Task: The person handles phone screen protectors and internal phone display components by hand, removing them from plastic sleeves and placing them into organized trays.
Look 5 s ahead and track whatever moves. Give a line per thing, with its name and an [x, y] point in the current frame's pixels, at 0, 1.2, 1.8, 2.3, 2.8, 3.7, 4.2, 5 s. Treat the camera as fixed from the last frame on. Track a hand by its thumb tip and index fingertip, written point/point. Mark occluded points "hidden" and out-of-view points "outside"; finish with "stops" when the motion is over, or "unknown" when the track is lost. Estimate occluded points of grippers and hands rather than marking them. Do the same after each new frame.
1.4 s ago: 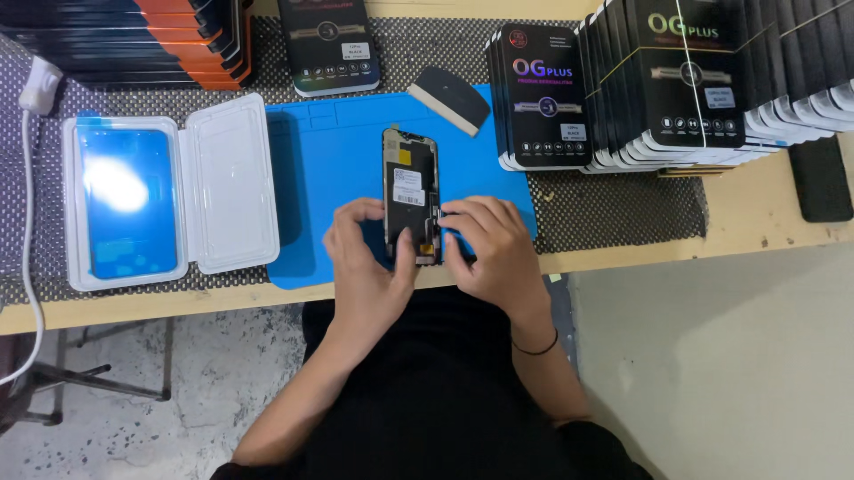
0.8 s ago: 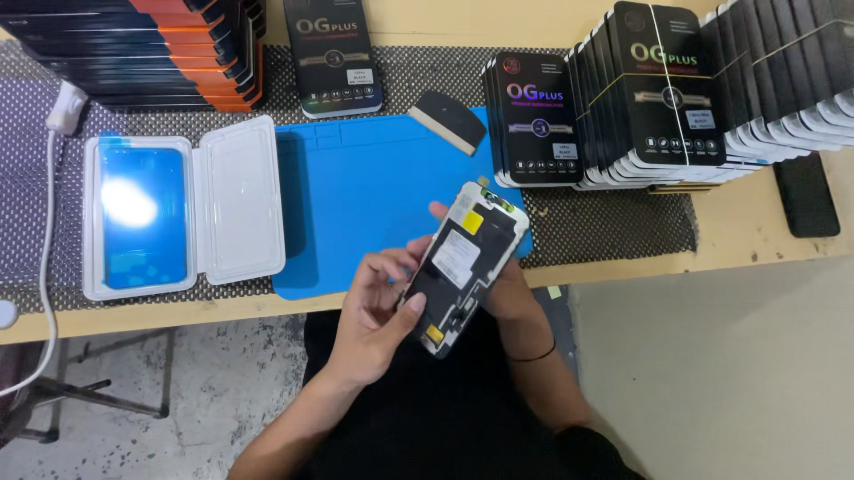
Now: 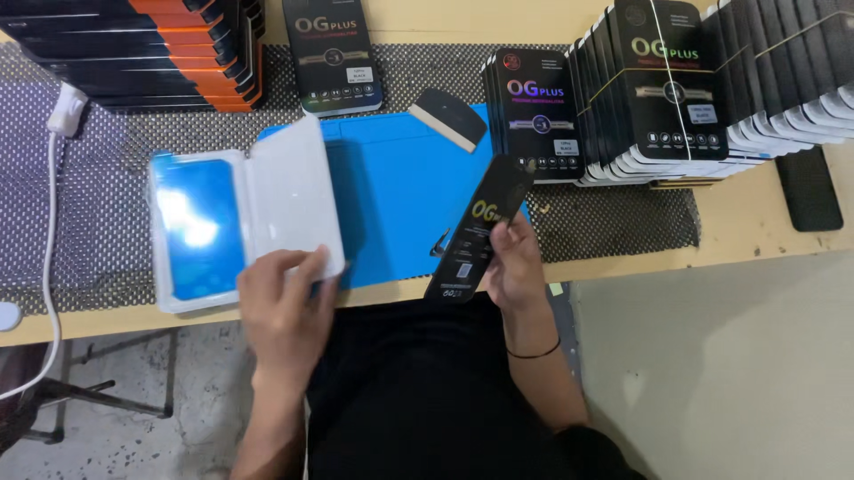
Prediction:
phone display assembly: [480, 229] [404, 221] [404, 223] [402, 223] [400, 224] [402, 223] [405, 225] [396, 230]
black OG Plus case with white tray: [248, 220] [352, 232] [358, 234] [357, 234] [354, 228] [355, 231] [357, 231] [349, 231]
blue adhesive film sheet: [199, 228] [315, 242] [319, 241] [320, 241] [312, 227] stops
left hand: [329, 269]/[322, 254] [273, 258]/[265, 235] [284, 256]/[280, 241] [274, 257]/[272, 241] [374, 295]/[353, 275] [442, 291]/[426, 280] [382, 284]/[375, 275] [269, 275]/[274, 264]
right hand: [500, 224]/[488, 208] [418, 206]/[426, 172] [421, 207]/[426, 176] [425, 204]/[433, 184] [429, 251]/[417, 215] [427, 235]/[404, 200] [424, 238]/[408, 209] [424, 238]/[407, 214]

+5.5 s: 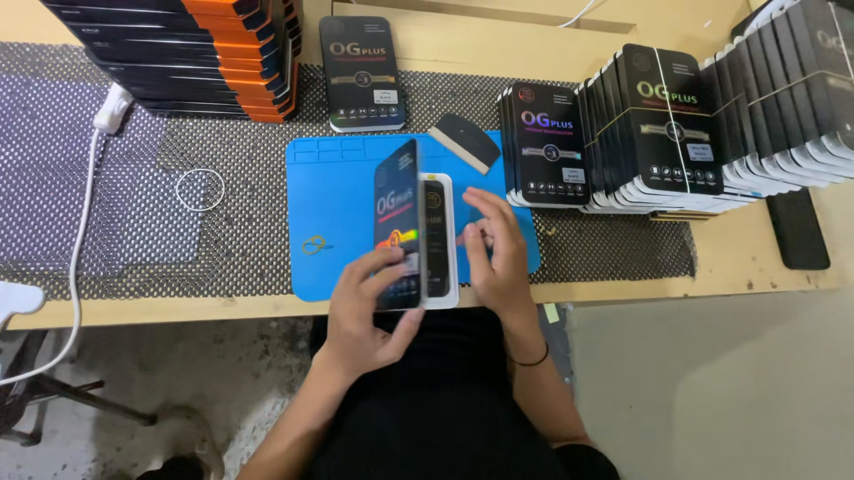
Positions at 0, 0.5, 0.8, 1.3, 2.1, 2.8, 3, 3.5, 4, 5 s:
phone display assembly: [435, 240] [435, 240] [435, 240] [435, 240] [435, 240] [435, 240] [435, 240] [418, 236] hidden hidden
left hand: [419, 305]/[400, 266] [449, 310]/[447, 279] [455, 317]/[439, 254] [455, 310]/[441, 256] [448, 314]/[418, 241] [457, 306]/[442, 256] [402, 313]/[397, 241] [369, 318]/[366, 246] [448, 311]/[438, 259] [443, 292]/[430, 256]
right hand: [473, 226]/[463, 197] [451, 233]/[436, 204] [449, 236]/[435, 204] [449, 236]/[435, 204] [467, 227]/[461, 183] [456, 233]/[445, 192] [460, 236]/[448, 197] [431, 254]/[424, 221] [476, 232]/[459, 196] [445, 240]/[440, 199]

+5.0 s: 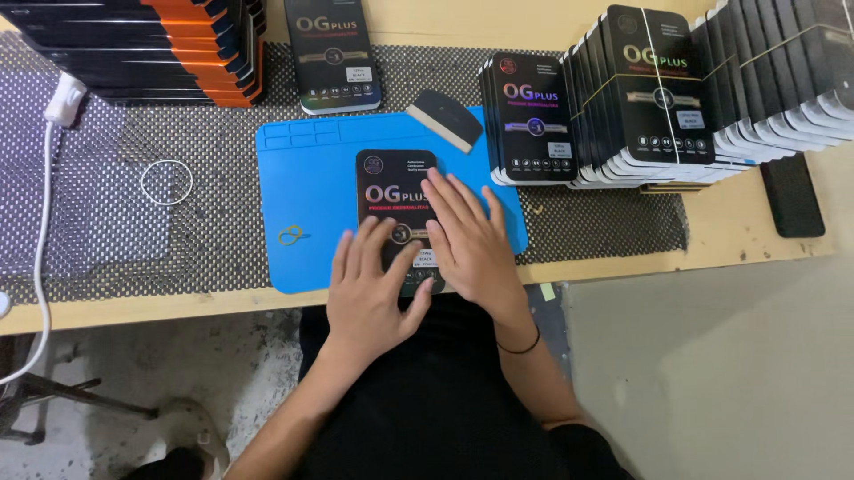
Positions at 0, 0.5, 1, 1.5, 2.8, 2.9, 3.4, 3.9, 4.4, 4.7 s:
black OG Plus case with white tray: [399, 220] [404, 218] [402, 213] [482, 158] [535, 106] [533, 106] [537, 112] stops
black OG Plus case with white tray: [332, 52] [332, 52] [332, 52] [332, 52] [332, 52] [330, 52] [337, 60] [397, 233] stops
left hand: [429, 279]/[413, 242] [411, 290]/[388, 231] [413, 287]/[385, 233] [375, 275]/[379, 237] [377, 151]/[347, 122] [372, 125]/[336, 81] [341, 98]/[348, 72] [415, 300]/[405, 270] [445, 297]/[400, 243] [439, 293]/[395, 242]
right hand: [428, 225]/[422, 182] [423, 253]/[426, 215] [432, 257]/[396, 259] [510, 212]/[484, 216] [507, 200]/[506, 170] [507, 199]/[507, 170] [509, 202]/[509, 173] [507, 203]/[516, 172] [440, 254]/[432, 213] [434, 251]/[431, 211]

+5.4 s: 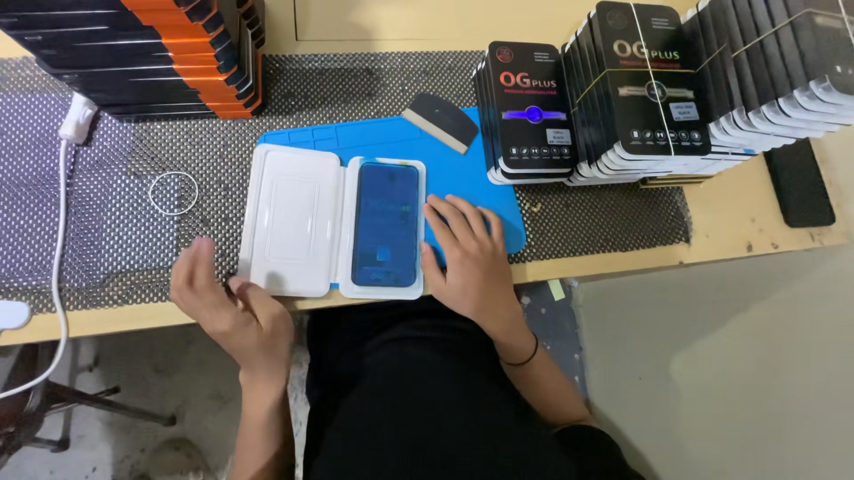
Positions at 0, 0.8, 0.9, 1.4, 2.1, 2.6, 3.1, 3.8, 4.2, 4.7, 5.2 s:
black OG Plus case with white tray: [340, 224] [331, 225] [331, 225] [331, 225] [331, 225] [331, 225] [331, 225] [331, 225] [331, 225] [311, 226] [209, 212]
blue adhesive film sheet: [387, 225] [358, 216] [330, 210] [289, 217] [289, 217] [289, 217] [289, 217] [289, 217] [289, 217] [261, 218] [162, 210]
phone display assembly: [387, 227] [387, 227] [387, 227] [387, 227] [383, 220] [386, 217] [379, 219] [349, 211] [372, 177] [452, 184] [412, 209]
left hand: [235, 284]/[214, 243] [348, 259]/[336, 228] [319, 262]/[316, 233] [384, 287]/[362, 256] [409, 276]/[370, 228] [413, 222]/[363, 167] [424, 225]/[371, 152] [341, 187]/[332, 214] [340, 164]/[351, 187] [409, 267]/[366, 221] [337, 249]/[313, 211]
right hand: [426, 242]/[424, 208] [422, 243]/[417, 209] [422, 243]/[418, 210] [423, 242]/[418, 206] [423, 213]/[413, 197] [428, 220]/[405, 181] [430, 221]/[404, 174] [406, 199]/[405, 193] [425, 190]/[405, 200] [464, 216]/[459, 206] [422, 240]/[441, 190]

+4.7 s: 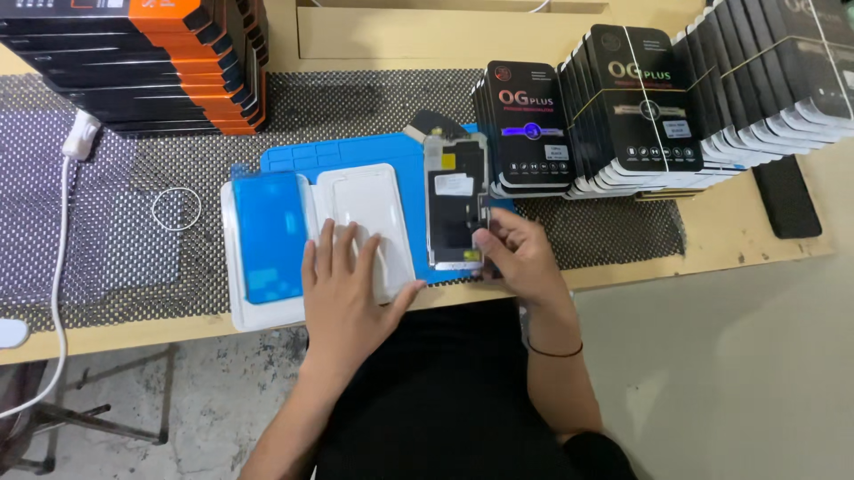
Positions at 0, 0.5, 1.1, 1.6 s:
black OG Plus case with white tray: [320, 244] [221, 231] [223, 225] [223, 225]
blue adhesive film sheet: [272, 236] [175, 230] stops
phone display assembly: [458, 201] [417, 225] [396, 222] [397, 223]
left hand: [417, 283]/[375, 239] [346, 266]/[322, 229] [387, 274]/[395, 243] [386, 276]/[399, 243]
right hand: [472, 233]/[465, 223] [429, 257]/[446, 208] [422, 254]/[422, 226] [429, 242]/[428, 239]

